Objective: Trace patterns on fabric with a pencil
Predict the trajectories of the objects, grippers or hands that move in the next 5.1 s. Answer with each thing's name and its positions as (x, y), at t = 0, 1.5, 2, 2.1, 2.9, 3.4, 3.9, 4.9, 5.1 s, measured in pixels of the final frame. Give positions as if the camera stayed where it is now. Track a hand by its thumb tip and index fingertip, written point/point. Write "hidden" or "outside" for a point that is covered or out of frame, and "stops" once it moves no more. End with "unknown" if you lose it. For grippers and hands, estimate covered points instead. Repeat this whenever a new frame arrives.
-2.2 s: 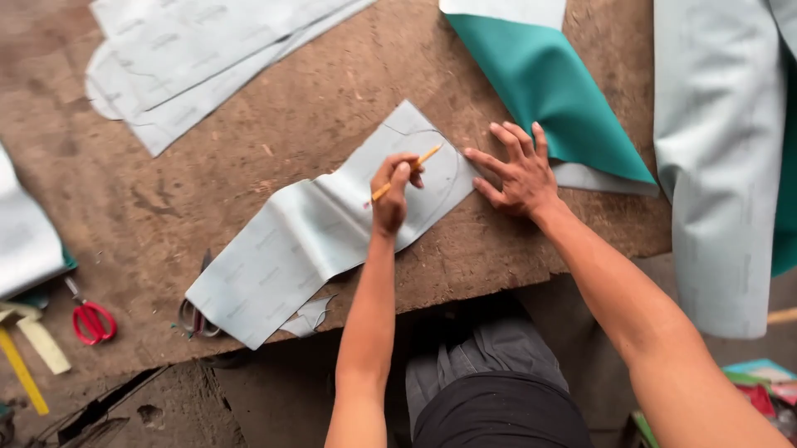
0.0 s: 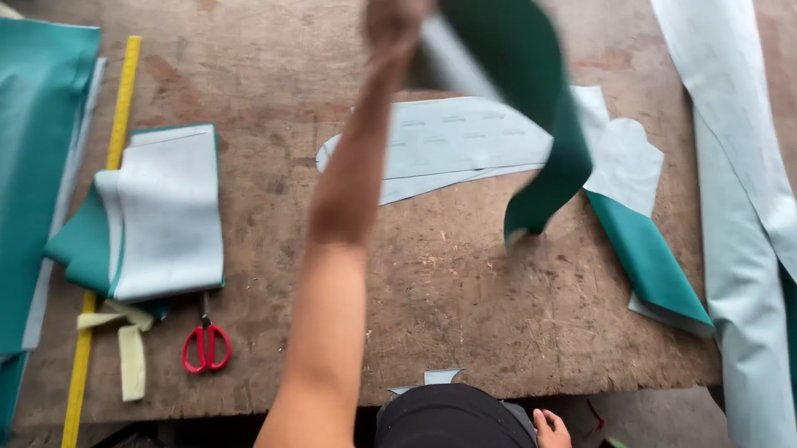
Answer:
yellow pencil: hidden (187, 250) (225, 273) (234, 279) (343, 350) (549, 369) (483, 341) (404, 371) (381, 380)
teal template with rounded end: (638, 236) (638, 236) (638, 236) (638, 236) (644, 228) (679, 214) (733, 245) stops
pale fabric strip with traced curve: (529, 87) (455, 126) stops
blank pale fabric strip with teal face: (168, 212) (154, 211) (51, 230) (83, 246) (408, 408) (535, 289) (545, 286) (510, 316) (468, 300)
left hand: (395, 2)/(387, 11) (177, 268)/(185, 266) outside unknown
right hand: (534, 406)/(540, 412) (528, 396)/(536, 407) (550, 413)/(551, 412) (569, 418)/(568, 416) (625, 288)/(665, 281) (742, 279)/(752, 273) (616, 295)/(626, 289) (507, 358)/(514, 308) (531, 301)/(557, 273)

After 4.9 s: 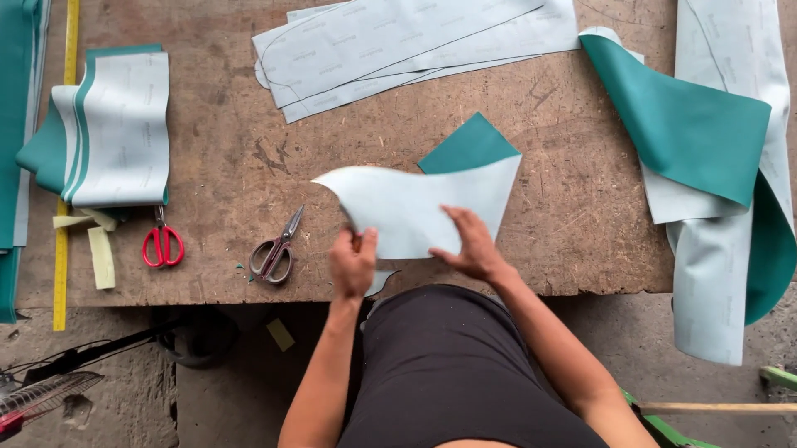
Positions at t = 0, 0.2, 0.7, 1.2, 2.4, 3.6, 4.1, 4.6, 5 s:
yellow pencil: (309, 249) (280, 251) (221, 288) (230, 286) (350, 270) (351, 322) (383, 291) (421, 253) (339, 251)
teal template with rounded end: (682, 134) (682, 134) (682, 134) (682, 134) (708, 121) (654, 132) (573, 244) (539, 262) (501, 257)
blank pale fabric strip with teal face: (423, 205) (381, 189) (333, 227) (335, 231) (491, 207) stops
left hand: (377, 229)/(374, 235) (305, 231)/(279, 230) (231, 265)/(225, 271) (241, 269)/(233, 274) (354, 269)/(349, 269) (353, 321)/(355, 321) (433, 244)/(419, 222) (435, 251)/(436, 265) (354, 253)/(339, 230)
right hand: (431, 253)/(441, 205) (469, 205)/(499, 176) (412, 194)/(441, 184) (403, 189)/(413, 155) (683, 186)/(729, 172) (611, 95)/(625, 92) (507, 262)/(493, 242) (500, 280)/(499, 251) (554, 274)/(547, 268)

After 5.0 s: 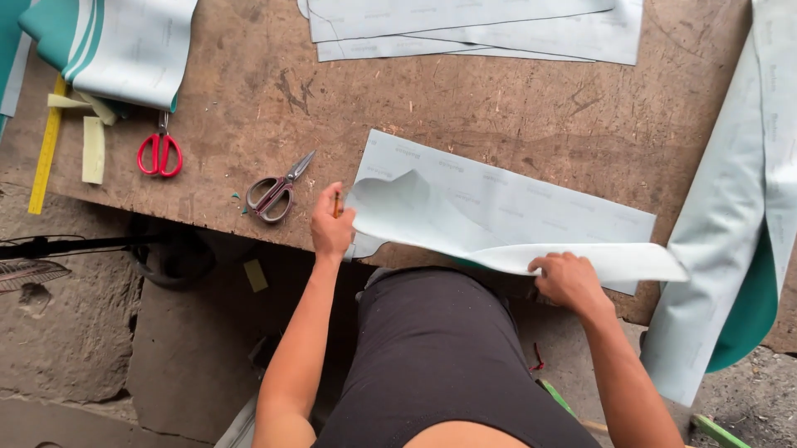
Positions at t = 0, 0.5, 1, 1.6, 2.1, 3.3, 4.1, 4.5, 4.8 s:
yellow pencil: (336, 205) (333, 224) (328, 216) (386, 196) (331, 194) (327, 188) (280, 129) stops
teal template with rounded end: (498, 249) (483, 252) (495, 228) (512, 227) (477, 235) (476, 234) (504, 225) stops
pale fabric strip with traced curve: (461, 12) (461, 12) (461, 12) (461, 12) (461, 12) (461, 12) (461, 12) outside outside
left hand: (351, 211)/(341, 184) (342, 229)/(341, 230) (338, 222)/(340, 215) (388, 193)/(396, 175) (335, 204)/(337, 192) (338, 181)/(336, 184) (289, 129)/(280, 133) stops
right hand: (540, 279)/(534, 271) (590, 273)/(607, 294) (543, 239)/(577, 218) (431, 200)/(444, 151) (505, 249)/(515, 256) (592, 248)/(596, 262) (473, 94)/(483, 73) (377, 22)/(381, 2) outside

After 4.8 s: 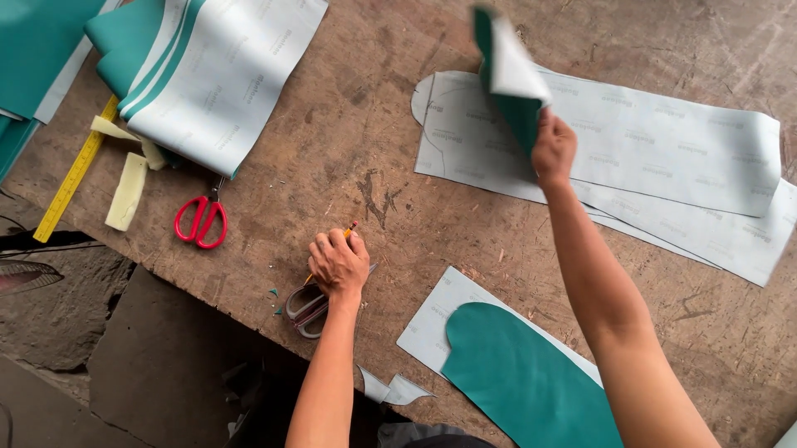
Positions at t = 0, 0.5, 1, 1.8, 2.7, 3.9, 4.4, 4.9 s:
yellow pencil: (336, 245) (334, 247) (334, 249) (335, 246) (339, 245) (427, 273) (455, 314) (435, 299)
teal template with rounded end: (538, 383) (538, 383) (538, 383) (538, 383) (538, 383) (538, 383) (545, 393) (554, 374)
pale fabric strip with traced curve: (616, 139) (611, 142) (616, 139) (612, 134) (655, 140) (792, 420) (792, 420) hidden
blank pale fabric strip with teal face: (529, 324) (529, 324) (529, 324) (529, 324) (529, 324) (588, 354) (456, 274) (456, 274)
pale fabric strip with traced outline: (679, 227) (675, 229) (674, 228) (676, 222) (680, 217) (652, 233) (652, 233) hidden
pale fabric strip with traced outline: (479, 172) (479, 172) (479, 172) (484, 120) (476, 133) (487, 175) (487, 175) hidden
left hand: (352, 236)/(342, 242) (349, 233)/(340, 241) (350, 234)/(341, 242) (352, 234)/(342, 241) (355, 228)/(344, 238) (435, 284)/(424, 275) (457, 323)/(449, 322) (442, 307)/(432, 308)
right hand: (546, 110)/(534, 133) (476, 163)/(511, 138) (566, 118)/(557, 123) (518, 159)/(517, 162) (483, 179)/(513, 164) outside outside outside

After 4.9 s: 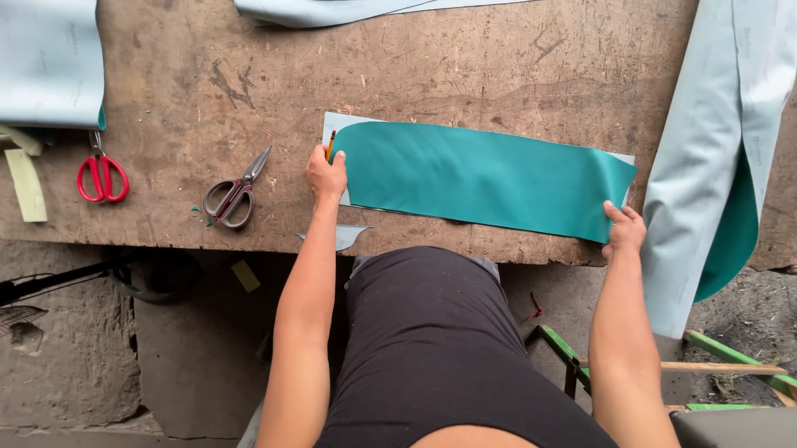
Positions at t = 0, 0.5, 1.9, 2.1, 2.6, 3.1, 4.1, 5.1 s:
yellow pencil: (330, 147) (325, 150) (318, 153) (315, 153) (317, 151) (323, 156) (316, 153) (317, 152)
left hand: (339, 151)/(333, 156) (335, 154)/(328, 162) (323, 157)/(324, 165) (324, 157)/(323, 163) (325, 156)/(322, 162) (334, 157)/(322, 162) (323, 160)/(324, 165) (322, 162)/(324, 166)
right hand: (606, 200)/(622, 207) (624, 210)/(643, 208) (622, 216)/(627, 216) (622, 215)/(627, 215) (622, 215)/(628, 214) (621, 215)/(627, 214) (620, 216)/(624, 215) (615, 222)/(623, 218)

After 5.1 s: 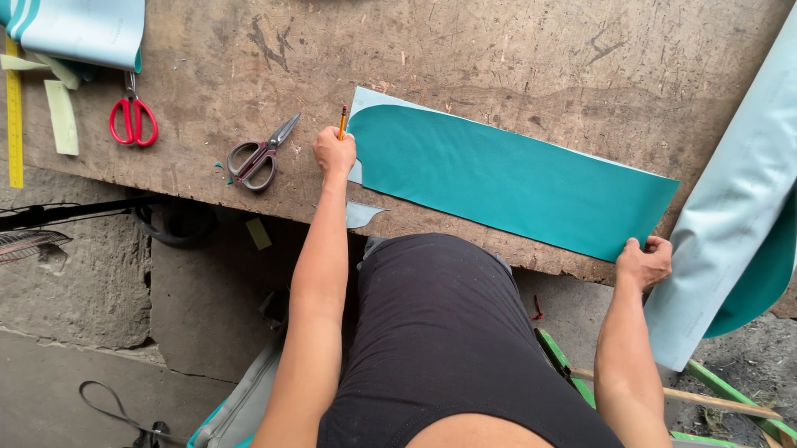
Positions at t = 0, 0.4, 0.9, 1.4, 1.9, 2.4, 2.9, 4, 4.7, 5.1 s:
yellow pencil: (342, 124) (339, 124) (336, 127) (333, 131) (331, 132) (330, 131) (332, 132) (310, 220) (323, 186) (325, 175)
left hand: (346, 135)/(348, 140) (350, 135)/(346, 138) (345, 136)/(342, 140) (348, 141)/(341, 142) (347, 140)/(340, 142) (346, 140)/(340, 141) (347, 136)/(341, 143) (291, 206)/(319, 199) (331, 168)/(331, 165) (332, 159)/(334, 159)
right hand: (637, 244)/(647, 242) (639, 243)/(649, 239) (639, 244)/(651, 237) (640, 244)/(648, 243) (643, 241)/(650, 243) (641, 239)/(648, 240) (642, 237)/(645, 243) (391, 163)/(390, 143) (358, 155)/(344, 136) (360, 156)/(345, 139)

